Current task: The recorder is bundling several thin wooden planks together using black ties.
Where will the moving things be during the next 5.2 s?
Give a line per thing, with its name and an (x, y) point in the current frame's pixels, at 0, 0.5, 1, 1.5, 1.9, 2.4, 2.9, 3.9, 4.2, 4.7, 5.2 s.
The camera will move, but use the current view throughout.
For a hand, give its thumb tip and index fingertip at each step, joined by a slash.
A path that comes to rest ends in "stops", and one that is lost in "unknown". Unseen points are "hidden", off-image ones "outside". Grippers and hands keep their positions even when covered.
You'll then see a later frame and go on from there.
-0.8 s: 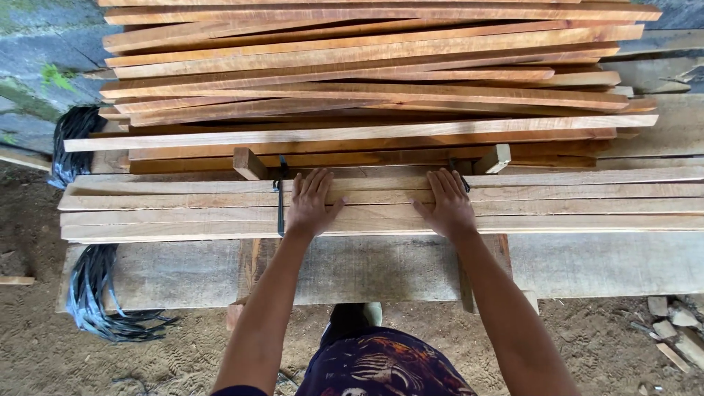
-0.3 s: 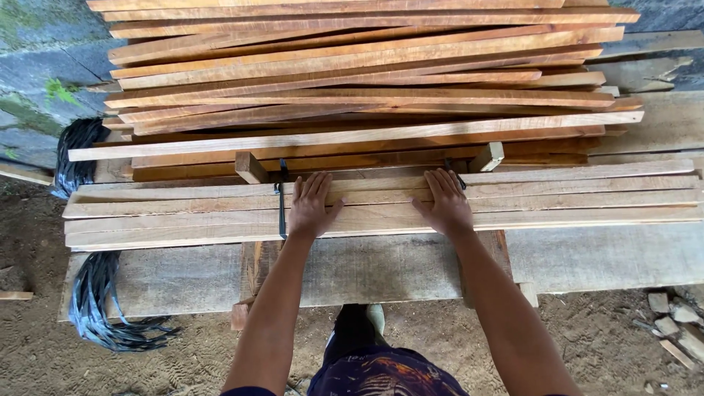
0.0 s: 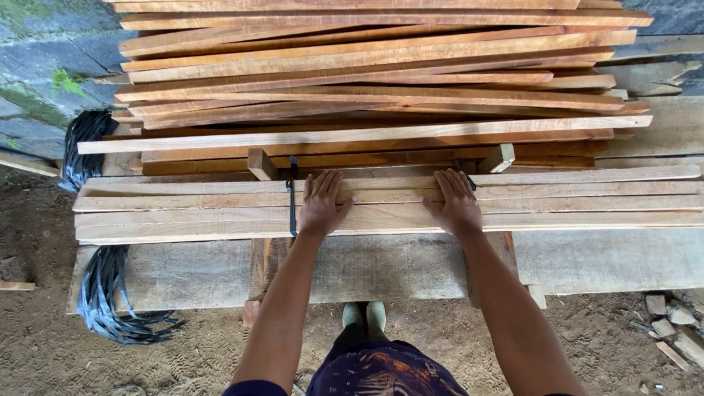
tied bundle of pale wooden planks: (391, 206) (391, 206) (391, 206) (381, 208) (383, 201) (447, 192) (542, 224) (676, 244) (683, 232) (668, 234) (665, 252)
left hand: (354, 198)/(342, 173) (350, 197)/(351, 182) (377, 246)/(377, 244) (323, 214)/(324, 224) (320, 205)/(313, 207) (369, 184)/(347, 172) (479, 191)/(454, 176) (659, 197)/(630, 182) (682, 184)/(662, 176) (666, 191)/(646, 187) (672, 209)/(643, 203)
right hand: (423, 198)/(436, 172) (421, 198)/(433, 171) (404, 170)/(424, 171) (400, 184)/(427, 197) (421, 177)/(450, 186) (523, 198)/(555, 185) (648, 257)/(664, 257) outside outside outside outside

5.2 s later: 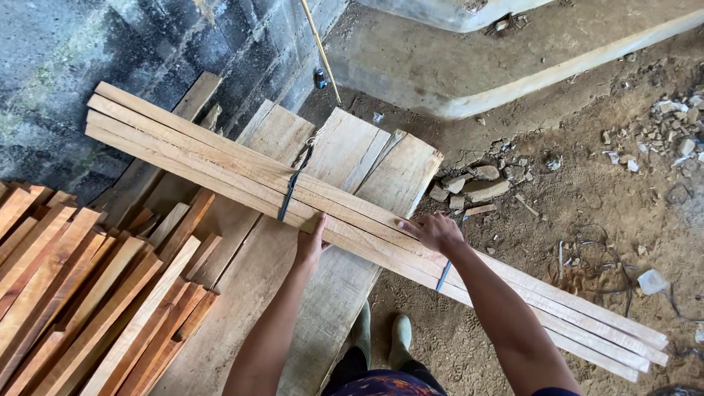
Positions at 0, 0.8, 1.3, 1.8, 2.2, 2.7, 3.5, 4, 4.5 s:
tied bundle of pale wooden planks: (365, 231) (374, 226) (382, 218) (368, 218) (363, 216) (360, 218) (363, 214) (355, 215) (354, 214)
left hand: (325, 215)/(318, 214) (330, 208)/(314, 228) (326, 194)/(311, 172) (269, 180)/(245, 163) (247, 172)/(210, 160) (243, 171)/(212, 157) (258, 179)/(221, 155) (278, 183)/(265, 168) (320, 211)/(295, 177)
right hand: (400, 225)/(424, 242) (405, 213)/(428, 234) (400, 206)/(421, 200) (312, 212)/(310, 165) (258, 208)/(244, 154) (264, 201)/(249, 157) (256, 196)/(246, 151) (317, 236)/(310, 196) (353, 232)/(369, 194)

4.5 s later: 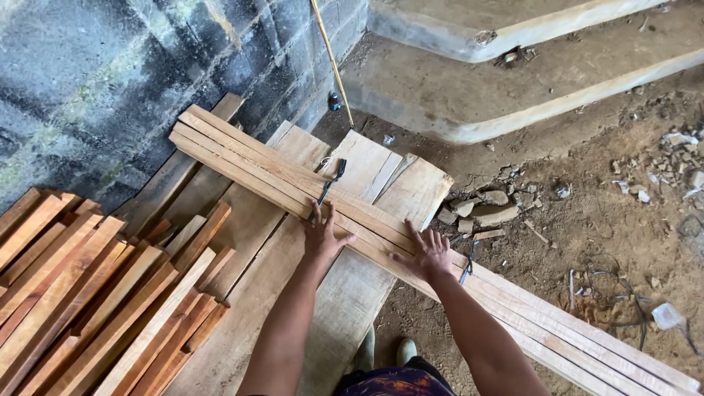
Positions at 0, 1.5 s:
left hand: (356, 235)/(332, 201) (364, 238)/(360, 215)
right hand: (390, 257)/(406, 219) (398, 246)/(411, 228)

